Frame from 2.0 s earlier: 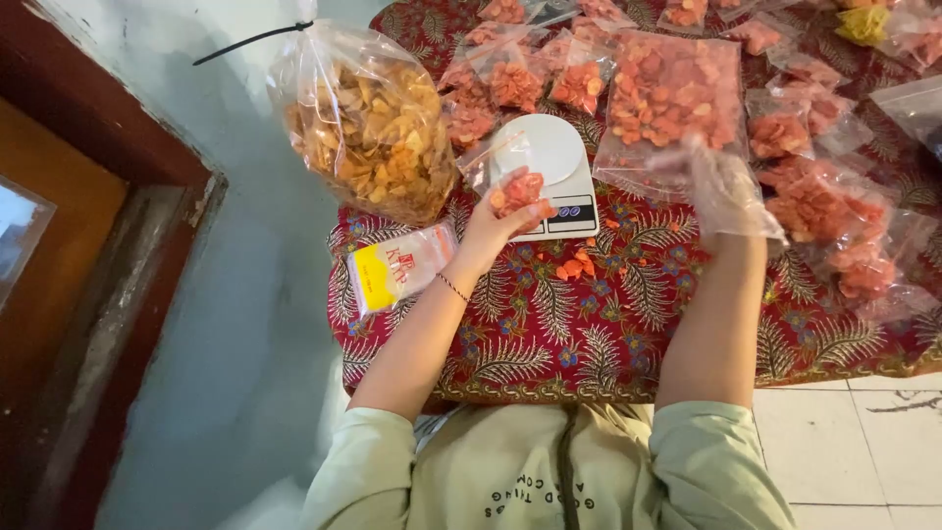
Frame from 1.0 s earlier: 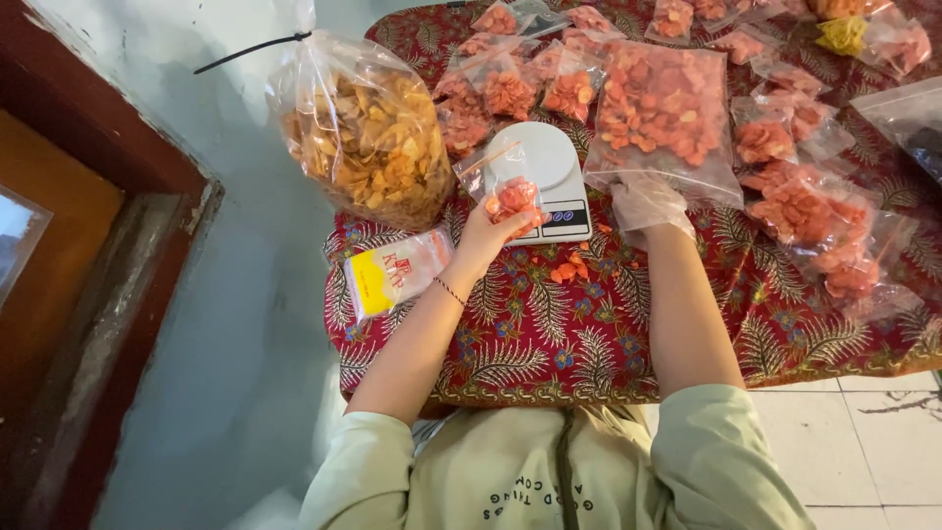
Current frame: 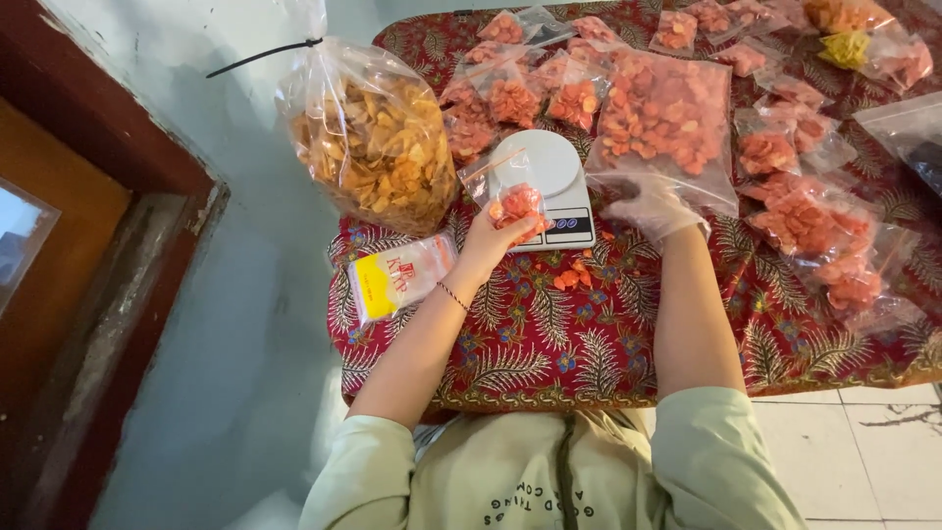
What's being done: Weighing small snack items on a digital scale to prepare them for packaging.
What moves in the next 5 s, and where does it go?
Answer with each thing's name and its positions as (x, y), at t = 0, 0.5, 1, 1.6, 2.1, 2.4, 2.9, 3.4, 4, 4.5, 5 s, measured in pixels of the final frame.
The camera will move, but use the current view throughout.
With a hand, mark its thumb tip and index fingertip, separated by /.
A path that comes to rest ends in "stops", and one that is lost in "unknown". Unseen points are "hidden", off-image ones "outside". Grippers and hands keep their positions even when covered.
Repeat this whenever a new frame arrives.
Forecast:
left hand: (538, 224)/(523, 190) (535, 224)/(520, 191) (540, 228)/(524, 193) (538, 225)/(523, 191) (536, 226)/(523, 194) (538, 225)/(523, 195) (540, 227)/(524, 197) (537, 228)/(521, 196) (539, 228)/(523, 196) (539, 229)/(523, 200) (548, 237)/(538, 202)
right hand: (595, 210)/(599, 185) (649, 198)/(652, 193) (633, 210)/(616, 166) (600, 170)/(642, 141) (634, 164)/(636, 162) (610, 169)/(623, 140) (597, 175)/(601, 168) (636, 159)/(639, 156) (600, 184)/(625, 181) (611, 175)/(623, 187) (629, 180)/(625, 190)

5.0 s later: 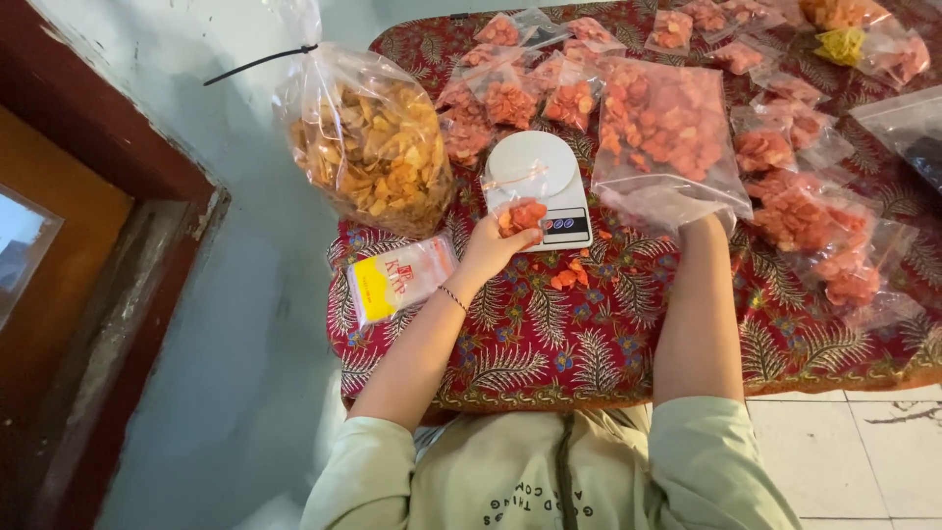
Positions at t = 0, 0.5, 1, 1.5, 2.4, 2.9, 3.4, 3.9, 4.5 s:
small clear bag of red chips: (518, 206) (542, 230) (547, 237) (547, 237) (541, 222) (540, 223) (543, 228) (543, 225) (533, 216)
handful of red chips: hidden (622, 180) (587, 199) (591, 187) (596, 166) (586, 171) (560, 192) hidden hidden
left hand: (544, 236)/(534, 202) (550, 260)/(547, 234) (552, 263)/(548, 240) (553, 264)/(552, 240) (552, 255)/(547, 221) (551, 254)/(546, 219) (553, 260)/(551, 225) (552, 256)/(547, 223) (550, 251)/(539, 217)
right hand: (626, 178)/(622, 189) (598, 166)/(597, 188) (561, 188)/(576, 206) (552, 194)/(574, 202) (587, 165)/(584, 149) (592, 171)/(585, 152) (560, 185)/(571, 140) (676, 138)/(609, 150) (610, 169)/(613, 148)

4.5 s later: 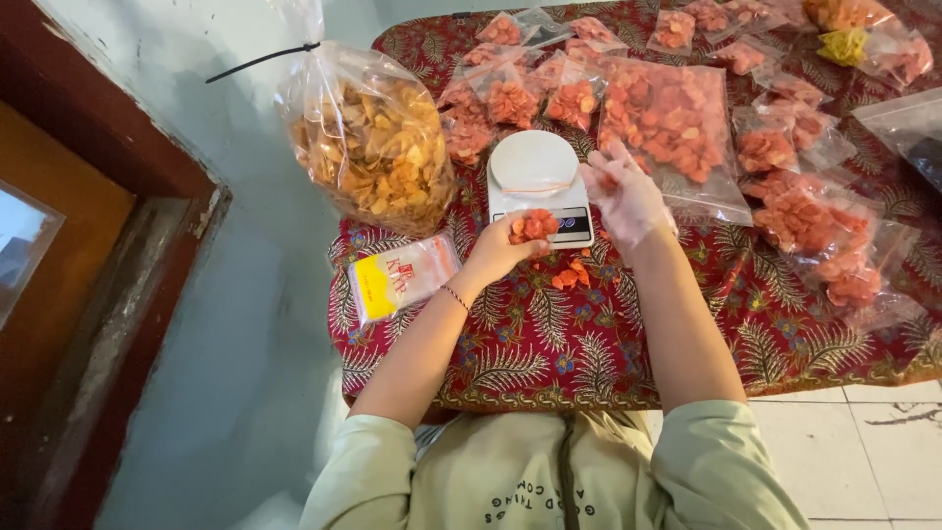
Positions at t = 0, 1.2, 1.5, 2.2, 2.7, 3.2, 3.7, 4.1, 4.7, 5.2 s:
small clear bag of red chips: (534, 215) (540, 223) (543, 228) (544, 232) (543, 231) (542, 228) (533, 212) (514, 198) (502, 188) (503, 192)
handful of red chips: hidden (586, 168) (572, 184) (555, 202) (551, 203) (554, 200) (529, 188) hidden hidden hidden
left hand: (550, 250)/(540, 216) (551, 256)/(541, 220) (552, 264)/(545, 229) (554, 265)/(553, 231) (553, 263)/(551, 230) (552, 261)/(547, 227) (556, 243)/(551, 198) (542, 232)/(526, 196) (534, 226)/(513, 191) (540, 228)/(522, 183)
right hand: (611, 168)/(615, 147) (600, 160)/(614, 121) (579, 183)/(591, 132) (558, 208)/(568, 156) (553, 200)/(565, 161) (567, 184)/(559, 160) (654, 135)/(628, 137) (655, 186)/(648, 195) (633, 213)/(645, 194) (637, 185)/(642, 149)

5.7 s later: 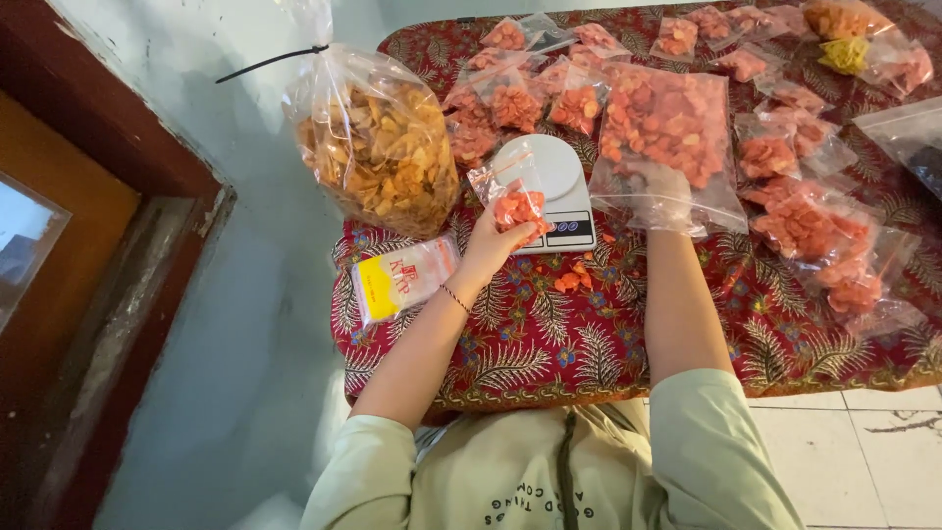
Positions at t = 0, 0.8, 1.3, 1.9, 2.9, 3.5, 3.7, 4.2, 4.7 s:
small clear bag of red chips: (511, 196) (492, 199) (477, 192) (481, 192) (488, 194) (512, 201) (525, 213) (548, 161) (535, 167)
large zip bag of red chips: (667, 143) (670, 146) (685, 151) stops
left hand: (541, 226)/(522, 182) (518, 209)/(501, 190) (501, 200)/(483, 183) (504, 203)/(487, 185) (517, 207)/(498, 181) (529, 217)/(516, 203) (545, 232)/(538, 209) (507, 203)/(473, 168) (500, 199)/(467, 169)
right hand: (628, 178)/(624, 166) (641, 215)/(633, 175) (656, 210)/(670, 218) (562, 223)/(581, 164) (556, 225)/(578, 164) (564, 194)/(565, 177) (550, 213)/(549, 180) (565, 157)/(562, 153) (622, 185)/(623, 142)

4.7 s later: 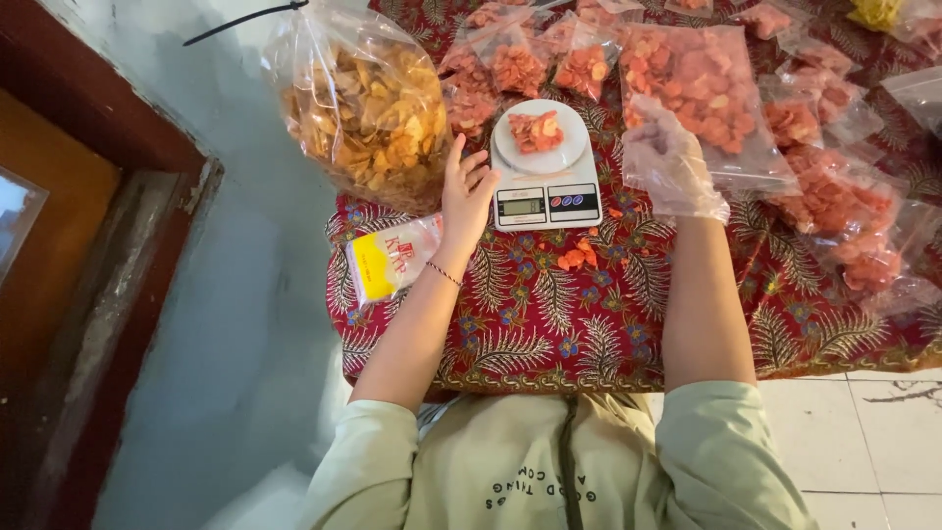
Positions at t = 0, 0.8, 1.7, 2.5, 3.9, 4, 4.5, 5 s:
left hand: (498, 170)/(463, 137) (502, 176)/(477, 143) (549, 132)/(536, 111) (486, 113)/(478, 91) (498, 130)/(490, 111) (499, 131)/(491, 111) (507, 140)/(495, 115) (522, 179)/(513, 137)
right hand: (629, 153)/(631, 106) (701, 189)/(701, 176) (643, 160)/(658, 161) (648, 159)/(647, 154) (673, 160)/(664, 154) (664, 171)/(662, 162) (665, 168)/(670, 158) (667, 164)/(665, 150)

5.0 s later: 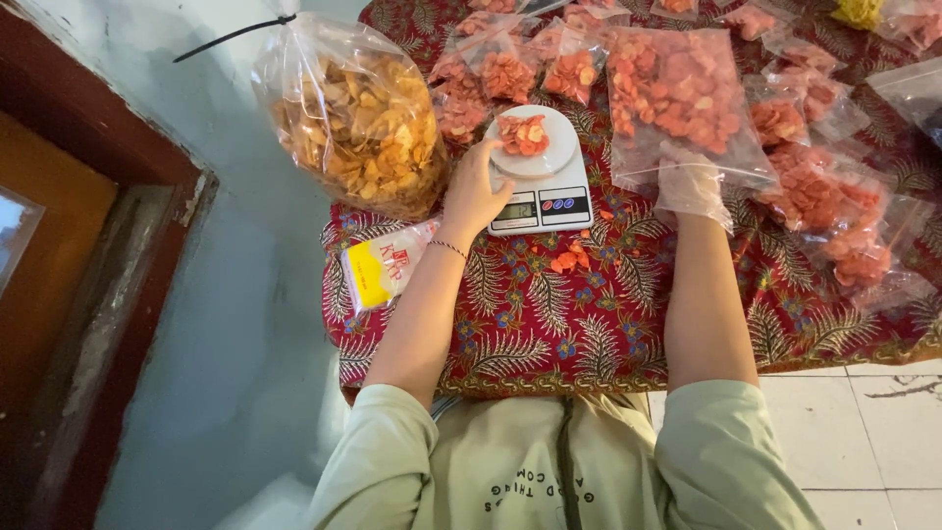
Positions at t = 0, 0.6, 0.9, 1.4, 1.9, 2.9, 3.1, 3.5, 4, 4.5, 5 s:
few red chips: hidden hidden hidden (599, 173) (599, 166) (598, 154) (591, 153) (570, 144) (519, 167) hidden hidden
left hand: (513, 185)/(502, 143) (516, 189)/(509, 144) (512, 184)/(508, 149) (505, 172)/(505, 166) (508, 166)/(510, 160) (505, 165)/(507, 161) (506, 167)/(507, 163) (506, 166)/(508, 161) (509, 163)/(509, 159) (511, 170)/(514, 165) (507, 163)/(513, 155)
right hand: (658, 166)/(655, 152) (639, 173)/(648, 172) (651, 176)/(657, 175) (589, 182)/(589, 173) (526, 170)/(524, 172) (606, 117)/(603, 126) (602, 127)/(596, 118) (570, 153)/(578, 101) (550, 159)/(508, 152) (530, 154)/(529, 138) (548, 167)/(548, 136)

